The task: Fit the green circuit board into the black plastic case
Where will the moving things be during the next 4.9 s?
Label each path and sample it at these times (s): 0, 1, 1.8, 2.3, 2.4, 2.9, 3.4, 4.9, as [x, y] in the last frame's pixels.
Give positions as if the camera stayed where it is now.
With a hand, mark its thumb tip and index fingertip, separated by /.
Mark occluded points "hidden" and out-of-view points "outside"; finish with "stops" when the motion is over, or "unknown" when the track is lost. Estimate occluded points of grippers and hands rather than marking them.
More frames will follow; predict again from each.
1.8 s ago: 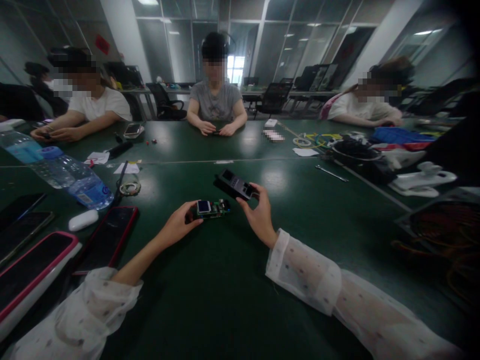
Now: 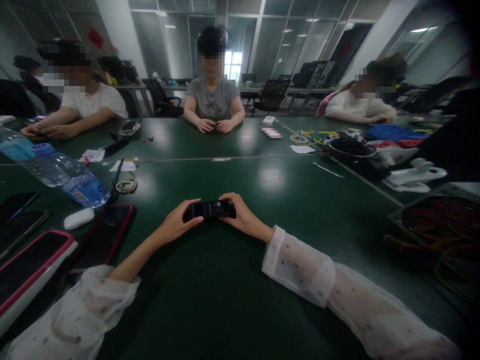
black plastic case: [211, 209] [211, 212] [210, 210] [209, 207] [209, 206] [212, 204] [215, 199] [259, 189]
right hand: [221, 219]/[220, 200] [222, 220]/[219, 202] [221, 218]/[219, 201] [221, 213]/[219, 197] [222, 212]/[219, 197] [223, 212]/[222, 195] [226, 209]/[225, 193] [261, 198]/[271, 182]

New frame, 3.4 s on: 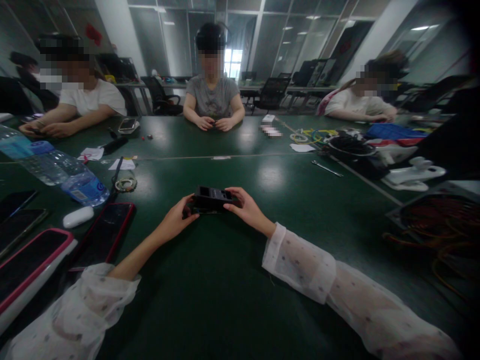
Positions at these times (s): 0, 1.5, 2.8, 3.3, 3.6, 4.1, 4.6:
black plastic case: [215, 197] [259, 188] [214, 192] [214, 195] [212, 200] stops
right hand: [225, 207]/[225, 191] [261, 196]/[271, 180] [222, 205]/[225, 181] [225, 206]/[226, 182] [222, 210]/[219, 188] [221, 211]/[224, 185] [221, 212]/[220, 194]

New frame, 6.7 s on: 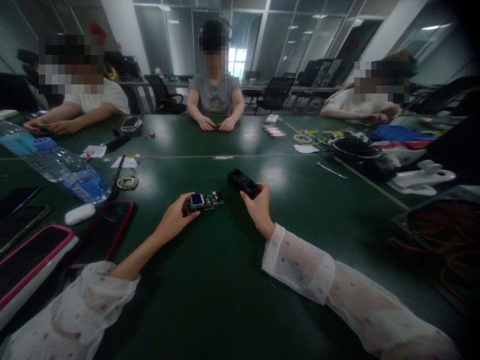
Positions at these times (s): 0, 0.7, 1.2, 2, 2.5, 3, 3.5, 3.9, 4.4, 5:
black plastic case: [244, 183] [242, 186] [240, 186] [213, 195] [211, 197] [210, 199] [209, 204] stops
right hand: [243, 193]/[254, 183] [243, 195]/[256, 180] [242, 195]/[249, 183] [226, 206]/[225, 187] [224, 207]/[220, 191] [223, 209]/[220, 192] [220, 217]/[217, 194] stops

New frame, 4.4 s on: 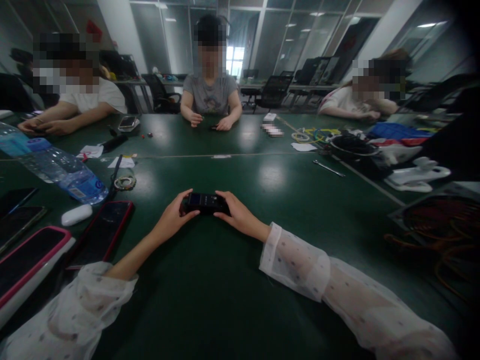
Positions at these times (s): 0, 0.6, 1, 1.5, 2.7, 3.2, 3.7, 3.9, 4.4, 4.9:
black plastic case: [207, 202] [207, 203] [208, 203] [210, 200] [261, 181] [264, 187] [263, 187] [263, 188] [228, 186] [209, 199]
right hand: [217, 215]/[215, 193] [217, 215]/[215, 195] [218, 214]/[217, 194] [219, 210]/[218, 192] [263, 193]/[274, 180] [266, 192]/[280, 179] [263, 195]/[276, 183] [263, 195]/[275, 184] [236, 198]/[244, 181] [220, 208]/[222, 189]

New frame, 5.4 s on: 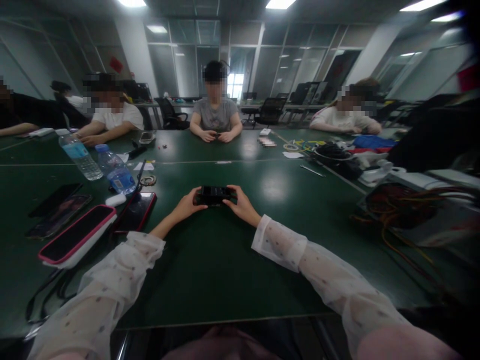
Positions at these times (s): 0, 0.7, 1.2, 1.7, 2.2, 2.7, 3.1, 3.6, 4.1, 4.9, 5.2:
black plastic case: [216, 193] [216, 211] [215, 215] [216, 215] [213, 214] [215, 213] [219, 209] [253, 186] [257, 194] stops
green circuit board with small screen: [211, 202] [211, 226] hidden hidden hidden [210, 226] [211, 225] stops
left hand: [206, 208]/[202, 188] [205, 227]/[202, 205] [204, 231]/[202, 202] [204, 230]/[203, 206] [204, 229]/[202, 207] [204, 228]/[202, 207] [203, 226]/[201, 206] [203, 226]/[203, 208] [204, 226]/[203, 210] [197, 209]/[197, 200] [191, 210]/[193, 195]
right hand: [224, 201]/[227, 188] [224, 220]/[228, 205] [222, 225]/[227, 204] [222, 226]/[224, 208] [222, 226]/[224, 210] [223, 224]/[226, 208] [225, 221]/[229, 204] [253, 194]/[264, 187] [257, 195]/[271, 189] [255, 199]/[268, 190] [256, 197]/[267, 190]

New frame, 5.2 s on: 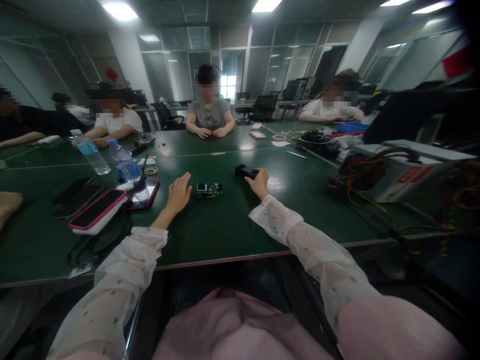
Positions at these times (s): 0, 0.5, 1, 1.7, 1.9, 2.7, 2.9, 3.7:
black plastic case: [247, 173] [237, 171] [212, 182] [210, 188] stops
left hand: [191, 187]/[192, 176] [196, 193]/[198, 187] [195, 193]/[197, 187] [191, 192]/[196, 187] [191, 192]/[196, 187] [193, 194]/[197, 190] stops
right hand: [246, 177]/[255, 170] [238, 177]/[245, 169] [218, 189]/[220, 176] [218, 193]/[220, 180] stops

